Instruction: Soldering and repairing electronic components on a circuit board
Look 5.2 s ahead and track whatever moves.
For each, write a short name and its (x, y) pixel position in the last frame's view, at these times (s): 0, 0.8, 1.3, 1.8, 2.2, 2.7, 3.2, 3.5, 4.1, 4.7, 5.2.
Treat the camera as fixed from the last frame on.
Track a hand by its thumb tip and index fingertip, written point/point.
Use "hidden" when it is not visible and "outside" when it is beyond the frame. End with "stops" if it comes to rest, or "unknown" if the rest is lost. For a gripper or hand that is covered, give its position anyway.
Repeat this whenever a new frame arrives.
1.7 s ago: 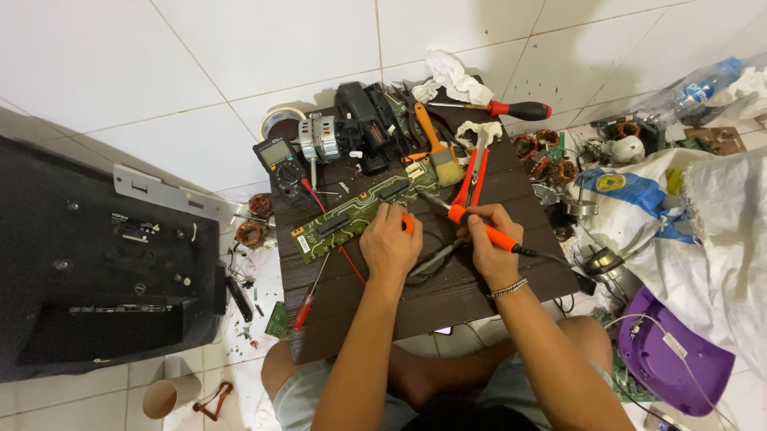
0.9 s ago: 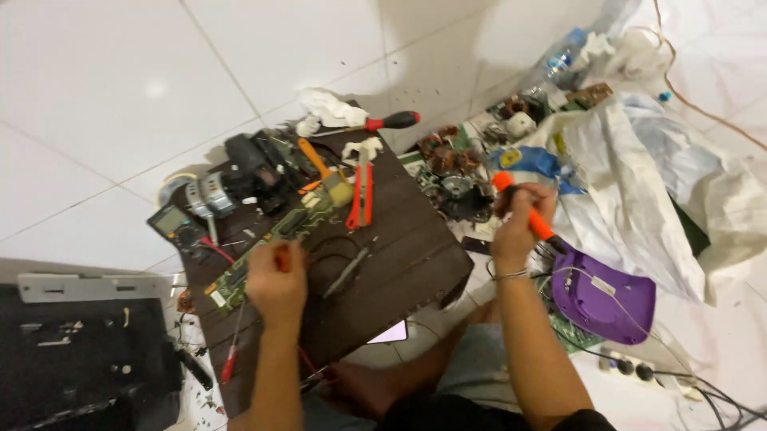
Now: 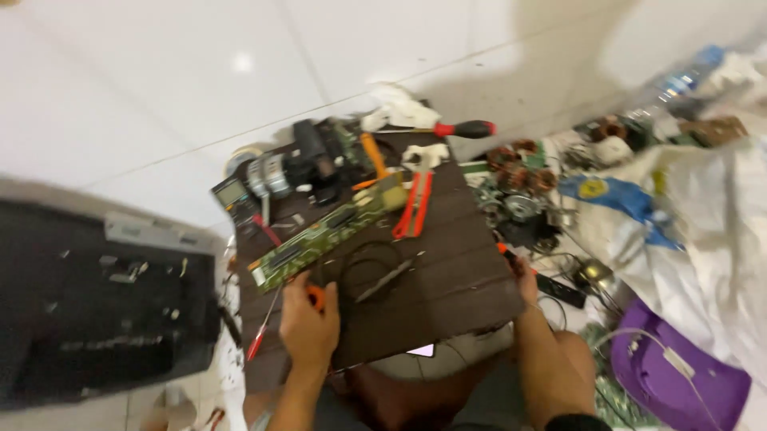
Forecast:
long green circuit board: (321, 235) (321, 235) (321, 235) (334, 224) (337, 220) (330, 192) (371, 208) (356, 204) (365, 201) stops
orange-red utility knife: (416, 204) (416, 204) (416, 204) (427, 193) (428, 192) (424, 186) (432, 198) (432, 199) (429, 205) stops
left hand: (331, 287)/(306, 273) (323, 283)/(299, 276) (306, 288)/(298, 280) (348, 240)/(322, 208) (320, 228)/(324, 224) (321, 199)/(315, 194) (360, 244)/(359, 237) (371, 215)/(366, 209) (286, 219)/(290, 223) (287, 213)/(288, 215) (300, 198)/(306, 193)
right hand: (528, 257)/(517, 258) (512, 350)/(526, 352) (433, 235)/(445, 214) (414, 223)/(434, 190) (419, 225)/(435, 192) (421, 223)/(436, 193) (440, 217)/(451, 197) (443, 216)/(451, 199) (441, 216)/(446, 205) (439, 216)/(442, 207) (424, 218)/(436, 205)

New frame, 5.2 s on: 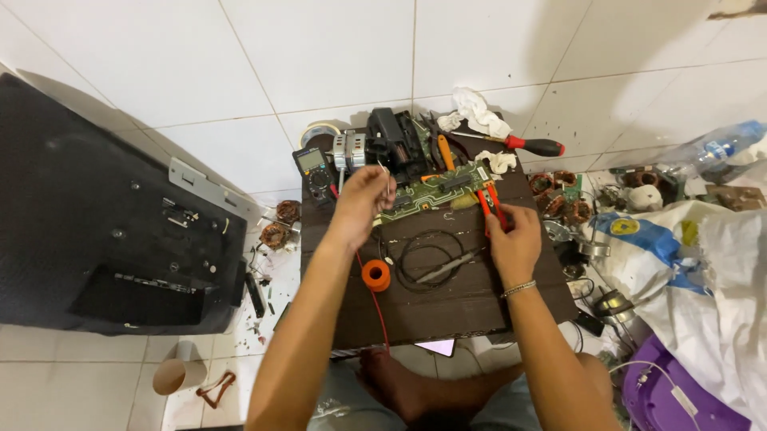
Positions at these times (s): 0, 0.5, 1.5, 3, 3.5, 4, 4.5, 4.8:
orange-red utility knife: (491, 205) (479, 218) (494, 220) stops
yellow-handled cutting pliers: (487, 186) (487, 186) (507, 183) hidden (460, 217) (438, 218) (452, 221) (450, 223)
small thin wire piece: (387, 177) (371, 226) (384, 220) hidden (414, 198) stops
left hand: (385, 176)/(389, 173) (376, 232)/(373, 227) (385, 229)/(380, 226) unknown
right hand: (488, 219)/(501, 209) (470, 239)/(490, 217) (540, 180)/(542, 182) (490, 220)/(486, 207) (450, 230)/(451, 223) (435, 234)/(435, 224) stops

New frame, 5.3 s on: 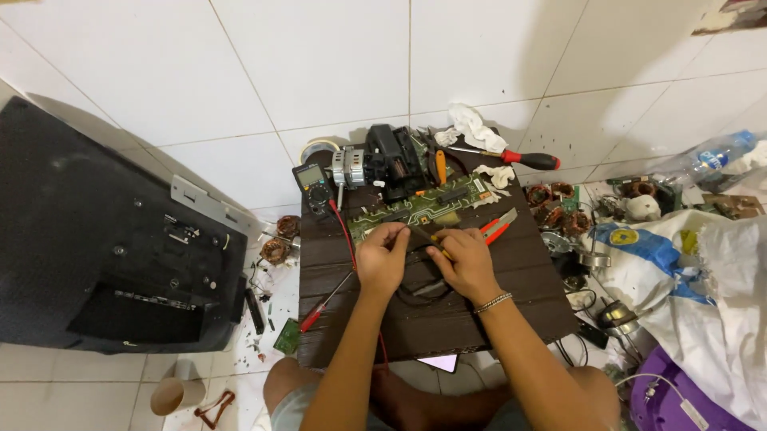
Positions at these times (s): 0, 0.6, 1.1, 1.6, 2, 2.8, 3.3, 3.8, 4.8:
yellow-handled cutting pliers: (436, 244) (492, 207) (488, 215) (481, 215) (495, 224) stops
small thin wire piece: (409, 221) (401, 225) (395, 229) (387, 212) (415, 246) (412, 252) (415, 249) (416, 248) (420, 241)
left hand: (405, 232)/(404, 228) (403, 245)/(405, 246) (392, 237)/(392, 234) (388, 222)/(389, 218) (413, 250)/(411, 248) (414, 256)/(413, 249) (412, 254)/(413, 250) (413, 252)/(413, 248) (414, 248)/(413, 244)
right hand: (426, 251)/(443, 255) (485, 208)/(491, 231) (478, 211)/(490, 221) (469, 216)/(475, 206) (421, 246)/(413, 233) (419, 249)/(417, 246) (421, 247)/(417, 244) (422, 245)/(419, 242) (430, 239)/(427, 231)

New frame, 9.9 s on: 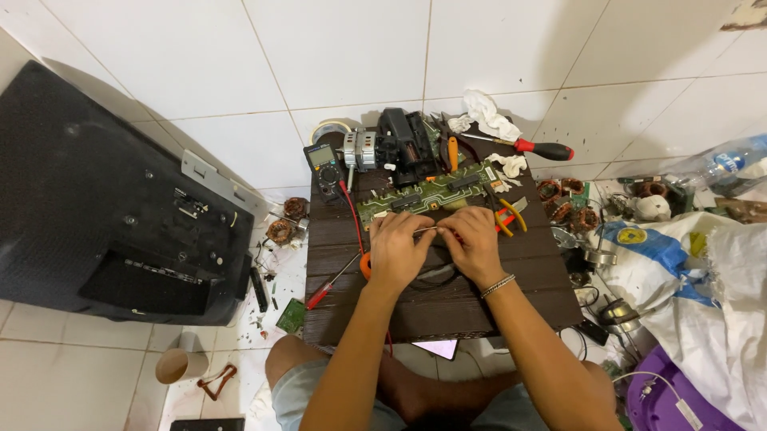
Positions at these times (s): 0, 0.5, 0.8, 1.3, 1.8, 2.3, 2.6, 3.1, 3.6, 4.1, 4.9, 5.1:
orange and yellow solder spool: (367, 265) (367, 265) (367, 265) (367, 265) (367, 265) (367, 265) (367, 265) (367, 265) hidden hidden hidden (386, 272)
left hand: (433, 229)/(431, 227) (431, 230)/(431, 227) (429, 226)/(428, 230) (431, 228)/(429, 227) (429, 230)/(428, 227) (427, 230)/(428, 229) (427, 230)/(427, 229) (426, 229)/(426, 227) (413, 227)/(412, 225) (376, 233)/(371, 236) (369, 233)/(367, 234) (369, 232)/(371, 233)
right hand: (439, 226)/(439, 225) (439, 227)/(438, 226) (439, 226)/(438, 225) (439, 226)/(439, 225) (438, 226)/(438, 226) (437, 227)/(437, 226) (437, 227)/(437, 226) (441, 226)/(439, 222) (441, 226)/(442, 220) (444, 226)/(442, 218) (390, 256)/(387, 247) (385, 257)/(389, 256)

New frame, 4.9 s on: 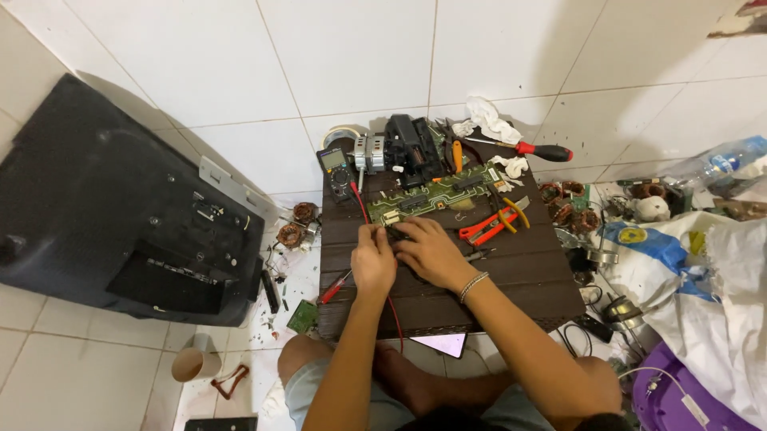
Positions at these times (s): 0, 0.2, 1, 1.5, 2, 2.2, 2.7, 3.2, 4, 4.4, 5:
orange soldering iron: hidden hidden hidden hidden hidden hidden hidden (609, 293) (561, 301) (588, 283) (554, 200)
orange and yellow solder spool: hidden (398, 268) (407, 243) (416, 248) (437, 220) (439, 219) (429, 222) (402, 229) stops
left hand: (381, 231)/(380, 232) (382, 230)/(384, 231) (366, 224)/(376, 225) (401, 226)/(403, 233) (401, 229)/(402, 231) (424, 214)/(420, 214) (423, 216)/(418, 218) (408, 222)/(403, 220) (406, 248)/(403, 244) (411, 244)/(408, 245) (415, 245)/(411, 244)
right hand: (402, 253)/(399, 244) (397, 253)/(401, 252) (409, 258)/(412, 265) (427, 255)/(412, 224) (450, 229)/(434, 201) (430, 235)/(454, 193) (440, 232)/(438, 207) (534, 232)/(536, 211) (572, 285)/(562, 285) (600, 285)/(600, 280) (588, 212)/(575, 195)

